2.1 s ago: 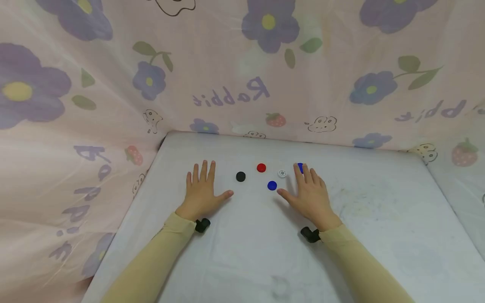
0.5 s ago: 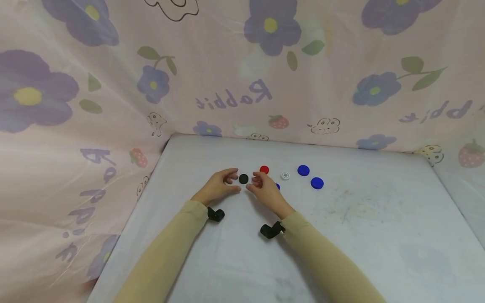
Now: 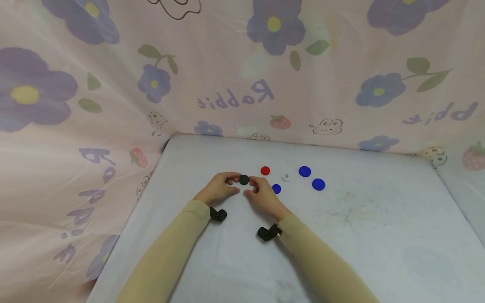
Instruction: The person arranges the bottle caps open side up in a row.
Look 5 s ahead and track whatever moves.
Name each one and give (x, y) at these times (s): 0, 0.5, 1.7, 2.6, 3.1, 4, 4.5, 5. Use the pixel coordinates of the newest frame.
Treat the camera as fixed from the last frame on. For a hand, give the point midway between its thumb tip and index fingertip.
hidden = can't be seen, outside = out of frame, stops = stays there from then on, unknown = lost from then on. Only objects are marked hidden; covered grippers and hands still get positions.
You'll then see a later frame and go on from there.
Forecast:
black bottle cap: (244, 180) (243, 186) (259, 194) (257, 194) (256, 193) (253, 193) (250, 194) (246, 197)
left hand: (242, 183) (244, 187) (259, 196) (257, 195) (255, 193) (252, 192) (251, 197) (246, 198)
right hand: (249, 186) (249, 188) (264, 197) (263, 197) (262, 197) (260, 193) (256, 196) (252, 200)

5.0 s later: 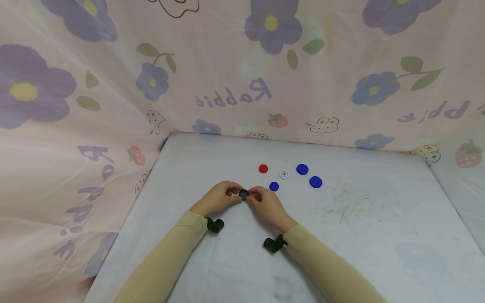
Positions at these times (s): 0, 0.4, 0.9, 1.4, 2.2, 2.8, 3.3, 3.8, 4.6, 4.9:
small blue bottle cap: (274, 186) (274, 186) (274, 186) (274, 186) (274, 186) (271, 188) (268, 185) (258, 185) stops
left hand: (244, 196) (243, 195) (245, 193) (265, 189) (273, 189) (272, 191) (269, 188) (259, 186) stops
right hand: (250, 197) (249, 197) (255, 198) (278, 191) (282, 189) (276, 191) (273, 188) (264, 188) stops

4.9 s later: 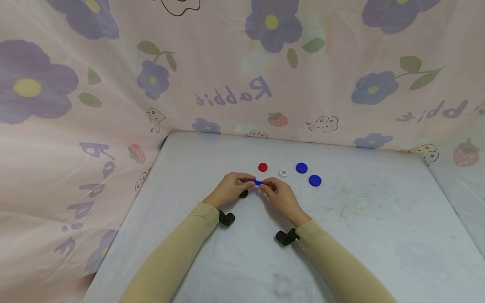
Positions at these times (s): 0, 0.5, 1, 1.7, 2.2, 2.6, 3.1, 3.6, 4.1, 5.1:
small blue bottle cap: (258, 183) (256, 183) (257, 182) (256, 184) (254, 189) (252, 194) stops
left hand: (257, 182) (256, 181) (257, 179) (258, 185) (255, 191) (253, 197) (250, 199) (250, 199) (249, 192) (259, 163)
right hand: (263, 186) (263, 186) (263, 185) (261, 185) (258, 192) (256, 197) (255, 200) (255, 199) (262, 197) (267, 165)

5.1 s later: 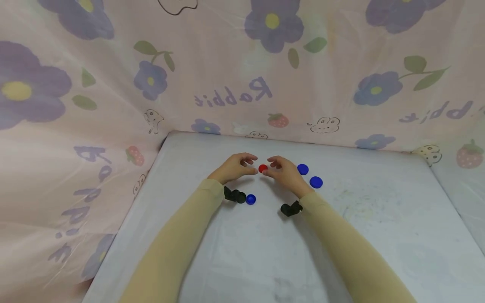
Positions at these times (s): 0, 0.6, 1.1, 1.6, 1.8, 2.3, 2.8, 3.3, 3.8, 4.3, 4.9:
red bottle cap: (263, 168) (263, 168) (261, 170) (260, 170) (258, 170) (258, 166) (258, 179) (258, 181) stops
left hand: (259, 165) (262, 168) (260, 172) (260, 174) (260, 174) (260, 169) (260, 181) stops
right hand: (268, 167) (269, 169) (266, 171) (265, 173) (264, 173) (262, 168) (263, 180) (262, 183) (264, 183) stops

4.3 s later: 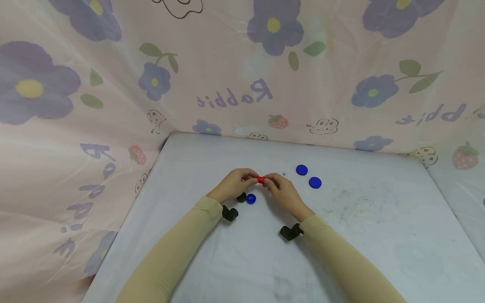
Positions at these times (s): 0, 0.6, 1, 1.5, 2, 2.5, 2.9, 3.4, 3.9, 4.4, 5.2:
red bottle cap: (261, 180) (261, 181) (261, 181) (260, 181) (261, 182) (261, 187) (262, 196) stops
left hand: (261, 180) (261, 181) (260, 181) (259, 180) (260, 183) (262, 192) (261, 201) (260, 203) (260, 203) (261, 202) (284, 177)
right hand: (266, 181) (267, 182) (267, 182) (265, 183) (265, 185) (266, 189) (268, 198) (267, 202) (265, 203) (266, 202) (290, 182)

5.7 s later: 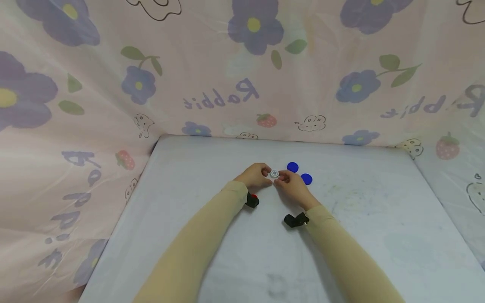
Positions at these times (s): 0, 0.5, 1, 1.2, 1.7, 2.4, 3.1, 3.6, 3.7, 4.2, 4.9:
white bottle cap: (274, 173) (273, 176) (271, 178) (271, 177) (271, 176) (264, 183) (262, 184) stops
left hand: (274, 179) (272, 179) (272, 182) (272, 181) (272, 182) (266, 186) (262, 185) (260, 184) (261, 184) (261, 182) (262, 188)
right hand: (279, 178) (279, 179) (276, 180) (276, 180) (276, 178) (270, 184) (267, 185) stops

